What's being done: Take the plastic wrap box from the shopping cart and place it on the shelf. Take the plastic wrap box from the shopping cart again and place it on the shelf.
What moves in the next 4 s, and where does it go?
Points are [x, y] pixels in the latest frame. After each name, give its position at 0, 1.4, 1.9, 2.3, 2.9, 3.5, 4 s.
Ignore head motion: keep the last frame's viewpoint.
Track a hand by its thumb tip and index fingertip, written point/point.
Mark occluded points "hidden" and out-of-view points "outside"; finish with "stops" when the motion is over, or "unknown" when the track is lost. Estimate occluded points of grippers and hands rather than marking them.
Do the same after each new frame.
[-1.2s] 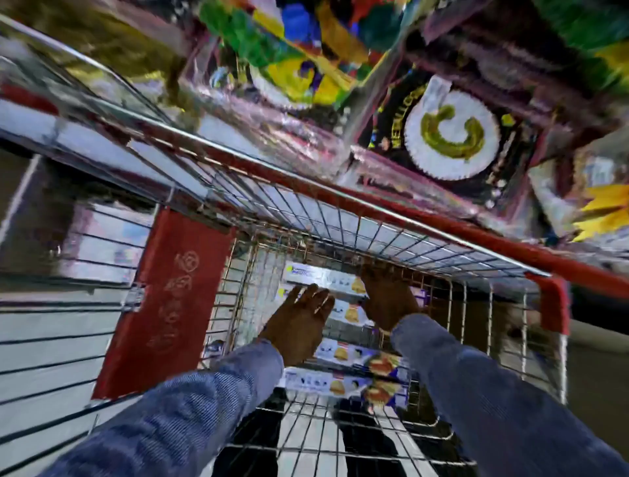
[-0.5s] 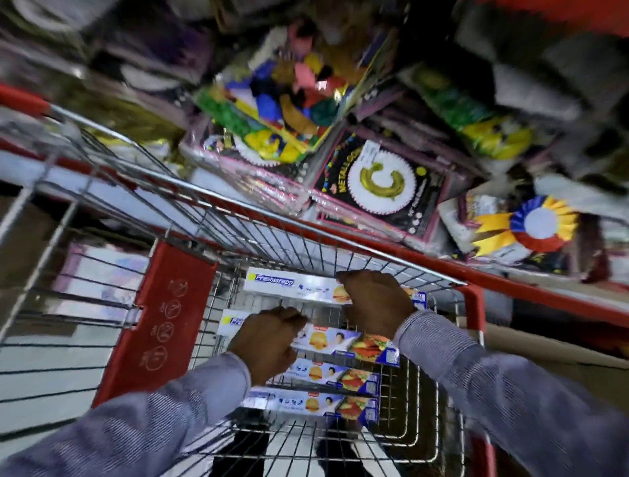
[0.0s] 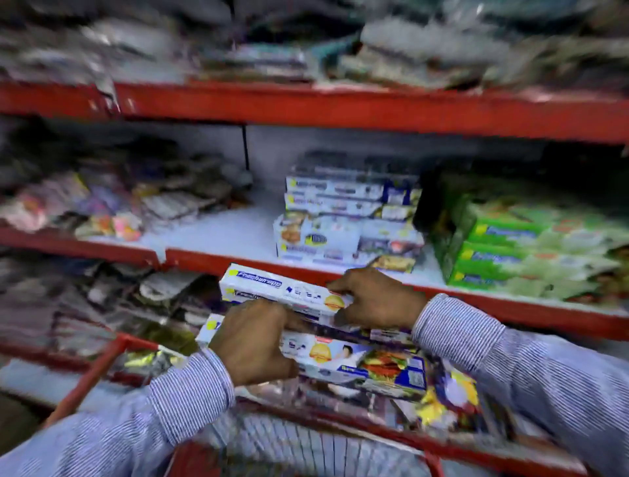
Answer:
white and blue plastic wrap box: [319, 303] [346, 199] [350, 200] [344, 197] hidden hidden hidden
white and blue plastic wrap box: [314, 354] [338, 216] [347, 219] stops
left hand: [301, 369]/[314, 325] [334, 219]/[335, 200] [338, 221]/[341, 204] [337, 232]/[336, 202] outside/[278, 426] outside outside
right hand: [333, 320]/[339, 302] [356, 194]/[361, 200] [365, 211]/[363, 207] [366, 213]/[363, 186] [344, 476]/[342, 422] outside outside

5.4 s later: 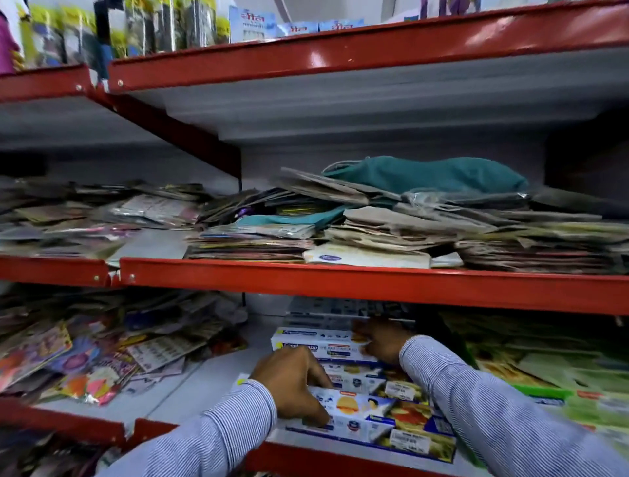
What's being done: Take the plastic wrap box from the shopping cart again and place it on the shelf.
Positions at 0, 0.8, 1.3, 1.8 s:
white and blue plastic wrap box: [344, 415] [348, 353] stops
left hand: [328, 420]/[333, 389] [338, 357]/[337, 338] stops
right hand: [361, 349]/[354, 328] [379, 340]/[372, 338] [379, 356]/[372, 340] [378, 357]/[366, 334]

